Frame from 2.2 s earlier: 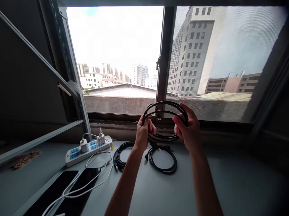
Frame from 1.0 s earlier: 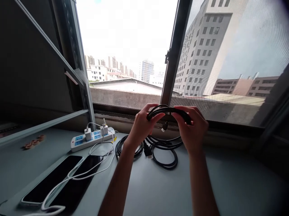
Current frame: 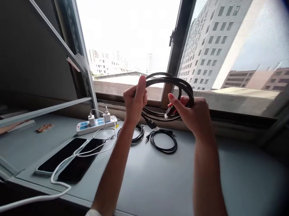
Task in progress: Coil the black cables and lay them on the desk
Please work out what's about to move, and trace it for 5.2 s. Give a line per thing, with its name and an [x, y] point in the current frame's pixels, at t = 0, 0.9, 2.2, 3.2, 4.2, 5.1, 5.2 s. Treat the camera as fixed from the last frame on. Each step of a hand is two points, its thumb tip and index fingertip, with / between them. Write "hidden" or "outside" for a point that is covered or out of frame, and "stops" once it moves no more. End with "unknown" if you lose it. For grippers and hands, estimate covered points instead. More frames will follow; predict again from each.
thick black cable: [166, 97] [176, 115] [166, 135] [164, 139] stops
thick black cable: [133, 133] [133, 133] [133, 133] [133, 133] [131, 132] [129, 121] [127, 119]
left hand: [147, 78]/[138, 104] [172, 97]/[163, 109] [153, 129]/[156, 120] [158, 127]/[157, 128] [145, 135]/[142, 133] [134, 124]/[133, 124] [136, 124]/[134, 124]
right hand: [169, 95]/[172, 110] [187, 116]/[183, 100] [176, 132]/[169, 126] [166, 134]/[167, 131] [186, 143]/[186, 143] stops

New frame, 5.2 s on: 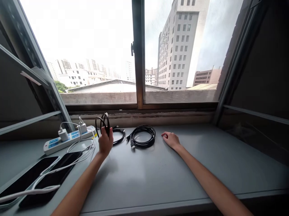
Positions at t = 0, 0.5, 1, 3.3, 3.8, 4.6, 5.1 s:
thick black cable: [103, 126] [89, 137] [129, 174] [146, 185] [146, 185] [147, 187] [150, 189]
left hand: [111, 129]/[110, 129] [108, 149]/[108, 148] [139, 202]/[135, 201] unknown

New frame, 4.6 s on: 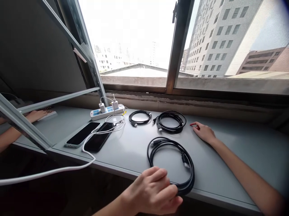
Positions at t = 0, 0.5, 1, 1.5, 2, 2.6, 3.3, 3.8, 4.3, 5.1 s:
thick black cable: [171, 165] [173, 168] [175, 170] [168, 147] [149, 104] [148, 87] [154, 82] [176, 94] [165, 87] [192, 78]
left hand: [180, 197]/[171, 196] [178, 199]/[167, 187] [172, 201]/[163, 180] [162, 142]/[150, 156] [174, 67]/[177, 77] [156, 55]/[166, 65] [109, 52]/[121, 70] [118, 47]/[124, 63] [110, 46]/[115, 71] [172, 54]/[158, 85]
right hand: [195, 128]/[191, 126] [195, 128]/[191, 126] [194, 128]/[191, 127] [193, 128]/[190, 127] [194, 87]/[183, 100] [173, 57]/[166, 65] unknown

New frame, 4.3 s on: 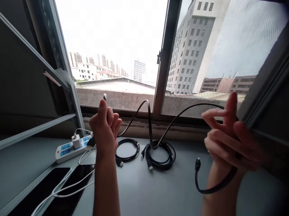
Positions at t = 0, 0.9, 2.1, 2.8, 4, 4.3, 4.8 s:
thick black cable: [158, 126] [172, 131] [175, 134] [173, 118] [169, 115] [168, 126] [177, 129]
left hand: [103, 100]/[107, 127] [177, 129]/[163, 160] [159, 114]/[151, 134] [154, 112]/[143, 128] [149, 105]/[149, 110] [149, 112]/[149, 112] [166, 116]/[162, 120]

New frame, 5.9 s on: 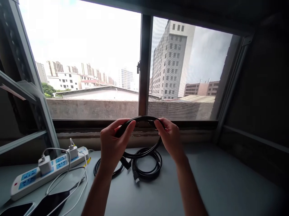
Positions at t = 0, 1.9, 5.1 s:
thick black cable: [140, 137] [148, 162] [146, 167]
right hand: [155, 120]/[154, 126] [154, 149]/[156, 148] unknown

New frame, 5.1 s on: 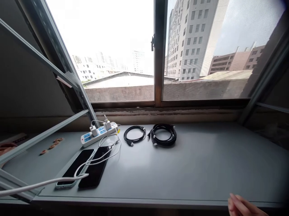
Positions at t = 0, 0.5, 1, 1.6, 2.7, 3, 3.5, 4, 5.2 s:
thin black cable: [135, 134] [135, 134] [135, 134] [134, 136] [133, 138] [126, 137] [146, 156] [144, 109] [144, 101]

